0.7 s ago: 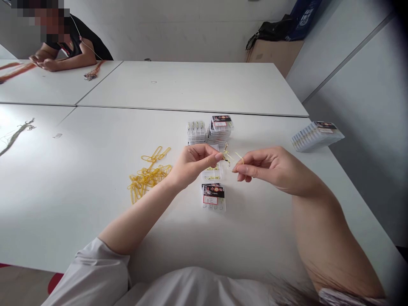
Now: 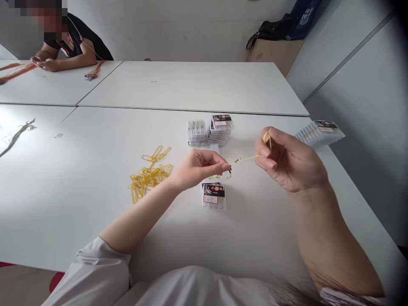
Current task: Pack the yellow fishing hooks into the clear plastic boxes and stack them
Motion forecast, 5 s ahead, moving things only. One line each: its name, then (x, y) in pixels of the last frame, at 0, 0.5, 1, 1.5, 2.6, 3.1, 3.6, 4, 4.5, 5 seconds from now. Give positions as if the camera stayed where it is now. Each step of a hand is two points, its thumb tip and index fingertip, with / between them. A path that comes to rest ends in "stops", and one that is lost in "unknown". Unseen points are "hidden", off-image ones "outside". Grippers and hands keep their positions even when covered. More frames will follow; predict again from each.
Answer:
fishing hook rig with yellow line: (237, 162) (234, 167) (233, 168) (232, 168) (224, 154) (233, 176) (228, 168) (229, 171) (229, 170) (227, 163)
left hand: (232, 167)/(225, 172) (233, 170)/(228, 175) (235, 178)/(231, 176) (229, 176)/(227, 177) (223, 155)/(221, 160) (230, 186)/(225, 189) (233, 171)/(225, 176) (225, 176)/(229, 178) (228, 178)/(229, 176) (228, 165)/(222, 170)
right hand: (267, 127)/(270, 146) (236, 161)/(236, 167) (233, 163)/(234, 169) (233, 164)/(238, 172) (238, 163)/(241, 173) (241, 159)/(243, 172) (230, 163)/(235, 172) (233, 165)/(235, 174) (230, 167)/(235, 176) (233, 167)/(233, 172)

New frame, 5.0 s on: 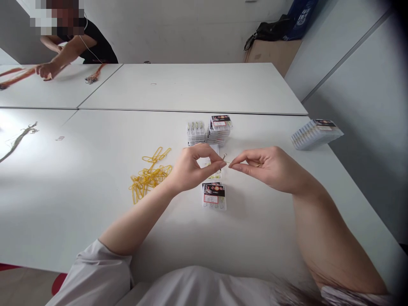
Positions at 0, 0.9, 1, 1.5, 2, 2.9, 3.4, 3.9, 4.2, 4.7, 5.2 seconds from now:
fishing hook rig with yellow line: (226, 162) (197, 141) (191, 137) (202, 144) (204, 146) (209, 146) (212, 151) (225, 163) (234, 171) (231, 173) (224, 174)
left hand: (227, 164)/(221, 169) (186, 134)/(180, 145) (183, 133)/(177, 142) (188, 141)/(185, 146) (191, 142)/(187, 147) (194, 144)/(188, 149) (197, 148)/(192, 152) (217, 162)/(208, 168) (234, 181)/(224, 187) (232, 180)/(221, 186) (226, 180)/(214, 186)
right hand: (232, 166)/(233, 171) (245, 161)/(252, 169) (246, 155)/(247, 161) (281, 170)/(277, 172) (299, 172)/(299, 180) (266, 167)/(274, 151) (267, 163)/(273, 161) (254, 157)/(251, 160) (239, 165)/(242, 168) (246, 157)/(237, 157) (236, 173)/(235, 157)

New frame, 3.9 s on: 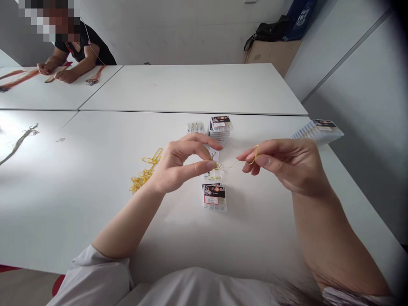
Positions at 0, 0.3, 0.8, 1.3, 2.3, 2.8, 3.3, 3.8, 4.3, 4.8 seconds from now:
fishing hook rig with yellow line: (224, 165) (233, 173) (230, 175) (224, 175) (231, 173) (228, 169) (229, 163) (226, 170) (204, 149) (207, 149)
left hand: (217, 164)/(207, 170) (233, 183)/(224, 189) (232, 182)/(221, 188) (226, 182)/(213, 187) (229, 179)/(220, 183) (223, 178)/(214, 183) (228, 177)/(219, 184) (226, 173)/(223, 177) (189, 136)/(189, 141) (193, 138)/(188, 143)
right hand: (254, 159)/(250, 161) (239, 167)/(242, 169) (245, 159)/(237, 158) (236, 174)/(235, 158) (261, 150)/(260, 155) (297, 138)/(296, 141) (305, 125)/(301, 135) (226, 172)/(218, 171) (230, 172)/(230, 173) unknown

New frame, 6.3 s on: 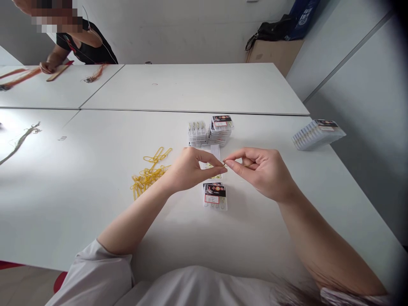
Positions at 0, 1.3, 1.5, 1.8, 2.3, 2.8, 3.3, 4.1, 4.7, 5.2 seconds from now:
fishing hook rig with yellow line: (224, 164) (225, 161) (227, 159) (232, 167) (234, 180) (227, 169) (228, 157) (224, 153) (220, 153) (230, 160)
left hand: (229, 170)/(225, 172) (228, 157)/(224, 162) (228, 155)/(226, 161) (237, 175)/(233, 179) (239, 188)/(232, 191) (229, 173)/(223, 175) (230, 158)/(229, 163) (227, 149)/(228, 156) (223, 146)/(222, 153) (232, 156)/(233, 164)
right hand: (228, 163)/(226, 167) (234, 158)/(231, 157) (241, 150)/(242, 152) (236, 154)/(237, 156) (232, 172)/(233, 177) (249, 171)/(253, 176) (243, 158)/(246, 161) (231, 161)/(230, 166) (239, 159)/(237, 162) (239, 161)/(240, 164)

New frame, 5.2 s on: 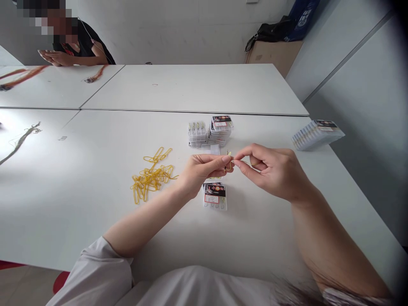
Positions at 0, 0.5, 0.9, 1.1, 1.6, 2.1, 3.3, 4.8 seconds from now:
fishing hook rig with yellow line: (230, 160) (230, 160) (225, 151) (226, 151) (222, 152) (221, 152) (229, 195) (221, 170)
left hand: (232, 156)/(233, 164) (234, 158)/(234, 166) (226, 149)/(229, 156) (227, 150)/(230, 156) (224, 152)/(226, 156) (223, 148)/(222, 155) (236, 193)/(233, 194) (223, 171)/(220, 175)
right hand: (239, 161)/(240, 164) (237, 159)/(238, 163) (244, 150)/(243, 153) (237, 153)/(236, 156) (231, 157)/(227, 159) (232, 163)/(231, 165) (234, 192)/(240, 196) (226, 169)/(224, 174)

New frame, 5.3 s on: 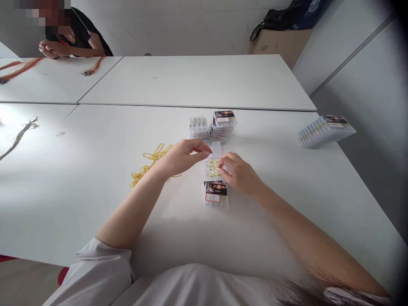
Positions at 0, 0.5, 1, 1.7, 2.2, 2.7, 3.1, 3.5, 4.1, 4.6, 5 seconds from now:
left hand: (210, 153)/(210, 155) (212, 163)/(212, 166) (214, 169)/(214, 169) (213, 169)/(213, 171) (212, 169)/(213, 171) (210, 169)/(212, 170) (211, 170)/(212, 172) (210, 168)/(209, 173) (211, 168)/(211, 172) stops

